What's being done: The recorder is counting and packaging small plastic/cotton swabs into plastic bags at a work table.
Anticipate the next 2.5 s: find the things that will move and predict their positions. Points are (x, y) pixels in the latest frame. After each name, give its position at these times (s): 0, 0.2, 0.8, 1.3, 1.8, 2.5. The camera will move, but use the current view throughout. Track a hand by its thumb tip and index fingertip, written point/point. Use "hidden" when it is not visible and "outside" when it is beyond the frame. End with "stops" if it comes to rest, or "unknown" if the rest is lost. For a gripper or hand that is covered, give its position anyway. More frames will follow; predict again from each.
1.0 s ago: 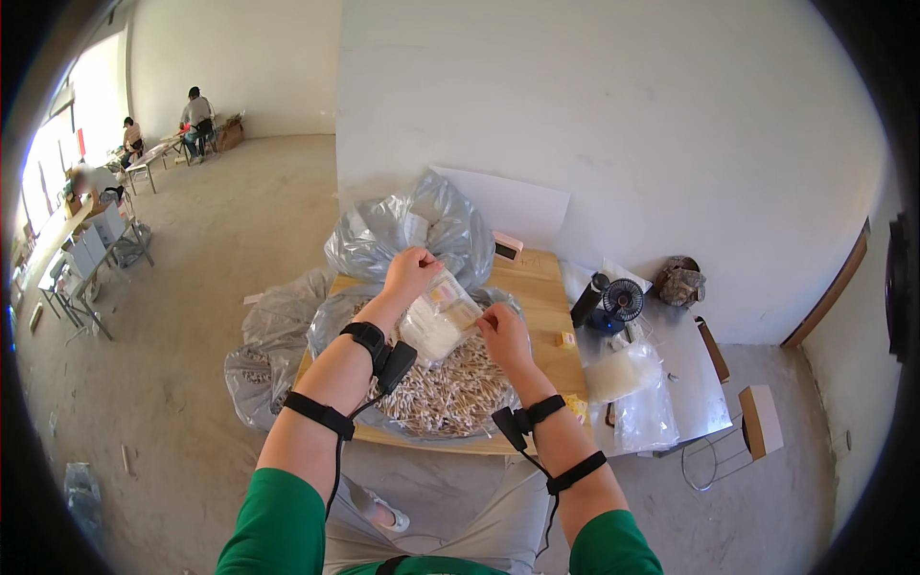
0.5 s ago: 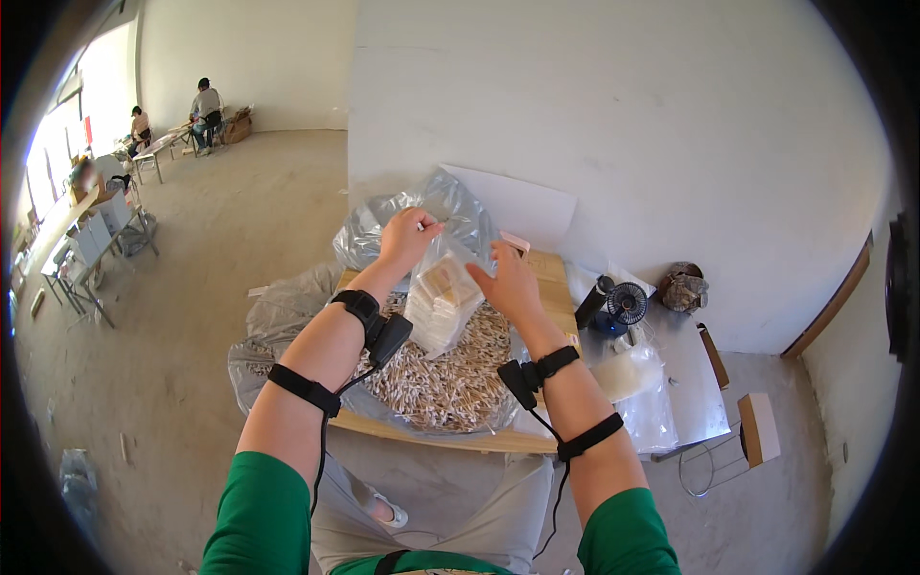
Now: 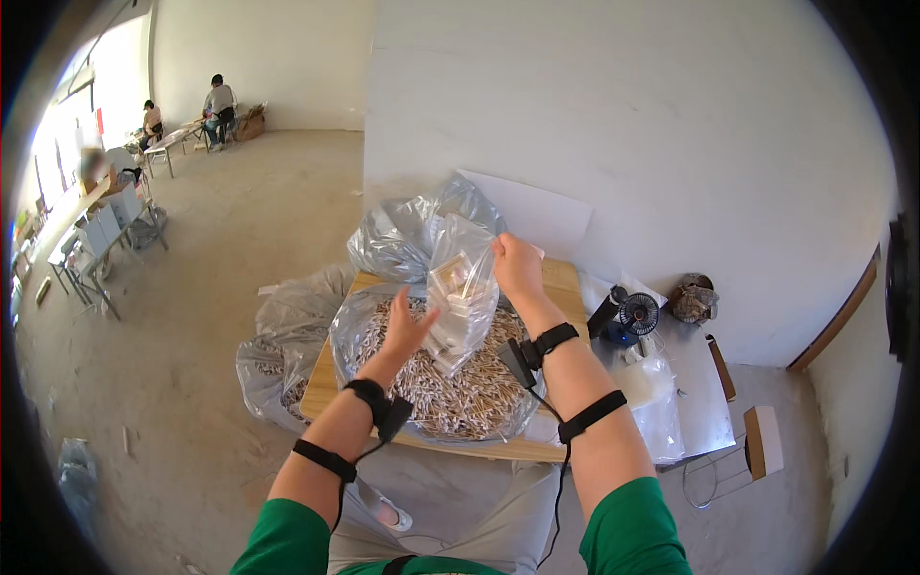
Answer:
clear plastic bag: (463, 287) (471, 277) (508, 268) (505, 312) (519, 436) (622, 488)
bunch of small white swab packs: (459, 308) (464, 305) (480, 334) hidden hidden (536, 373)
left hand: (438, 310)/(408, 283) (460, 361)/(422, 321) (467, 373)/(434, 328) (469, 344)/(434, 298) (536, 342)/(541, 358) (621, 440)/(631, 425)
right hand: (498, 242)/(502, 249) (508, 233)/(509, 236) (535, 216)/(538, 220) (560, 272)/(566, 274) (596, 419)/(614, 402) (685, 473)/(685, 473)

